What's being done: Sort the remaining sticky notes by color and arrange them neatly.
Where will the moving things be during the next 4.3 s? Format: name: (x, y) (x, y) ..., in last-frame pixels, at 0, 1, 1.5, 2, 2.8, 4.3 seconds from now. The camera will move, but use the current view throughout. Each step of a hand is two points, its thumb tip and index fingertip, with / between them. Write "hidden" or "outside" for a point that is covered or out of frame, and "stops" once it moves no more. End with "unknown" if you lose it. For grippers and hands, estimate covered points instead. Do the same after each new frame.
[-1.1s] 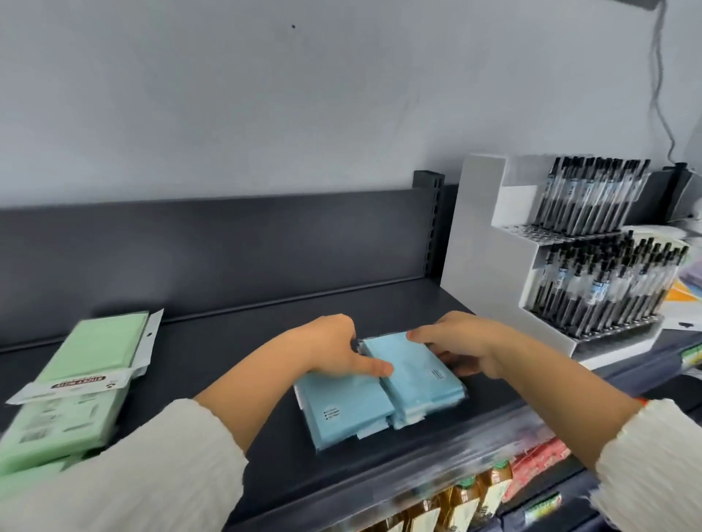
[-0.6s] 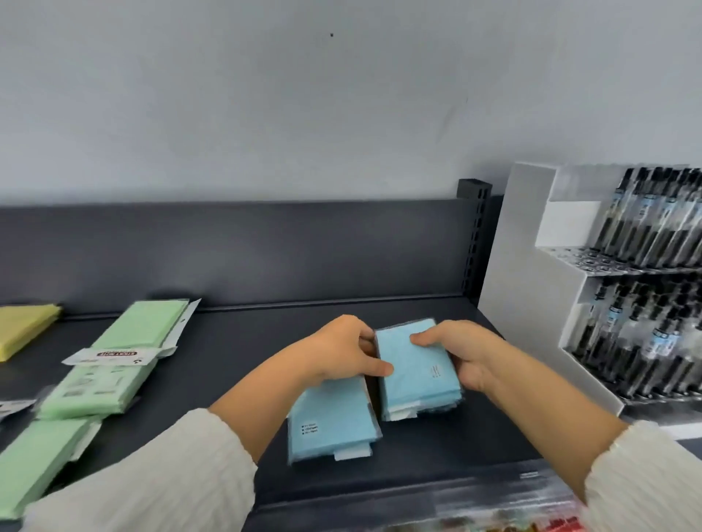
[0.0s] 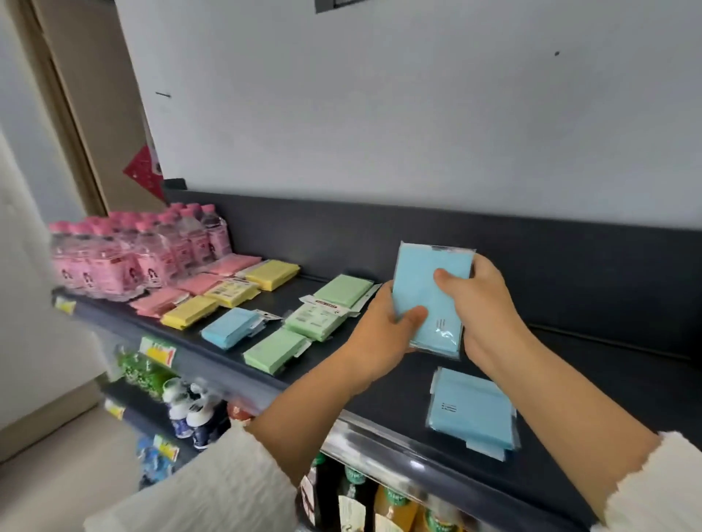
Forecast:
blue sticky note pack: (432, 298) (293, 263) (303, 280) stops
blue sticky note pack: (473, 409) hidden hidden hidden (471, 408) (262, 280)
left hand: (422, 305)/(421, 287) (255, 334)/(265, 315) (263, 306)/(271, 308) (270, 301)/(281, 303) (459, 383)/(435, 383) (249, 273)/(262, 274)
right hand: (438, 270)/(444, 253) (300, 259)/(306, 250) (311, 268)/(314, 268) (312, 246)/(328, 243) (509, 389)/(528, 395) (276, 271)/(285, 265)

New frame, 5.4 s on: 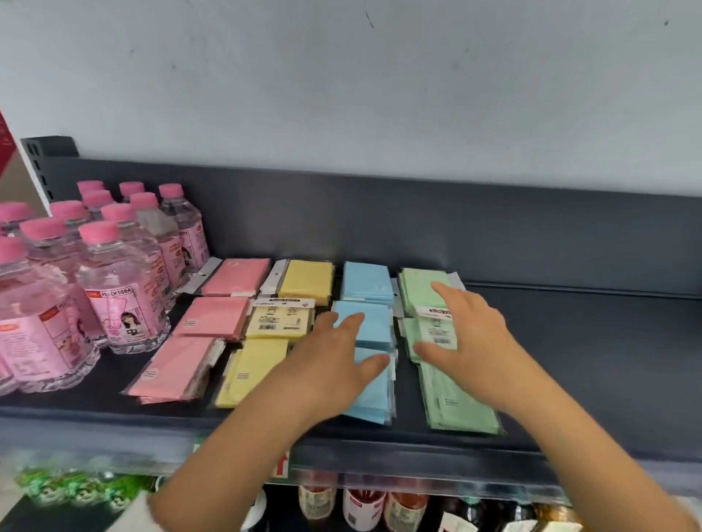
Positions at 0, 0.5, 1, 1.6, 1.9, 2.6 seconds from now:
yellow sticky note pack: (252, 371) (252, 371) (252, 371) (275, 358) (281, 367) (248, 400)
left hand: (392, 350)/(365, 301) (392, 385)/(378, 311) (357, 333)/(320, 296) (259, 370)/(267, 359) (280, 375)/(277, 370) (266, 460)/(278, 395)
right hand: (414, 340)/(430, 278) (422, 380)/(421, 297) (373, 349)/(376, 283) (274, 383)/(268, 365) (297, 388)/(284, 379) (301, 460)/(293, 398)

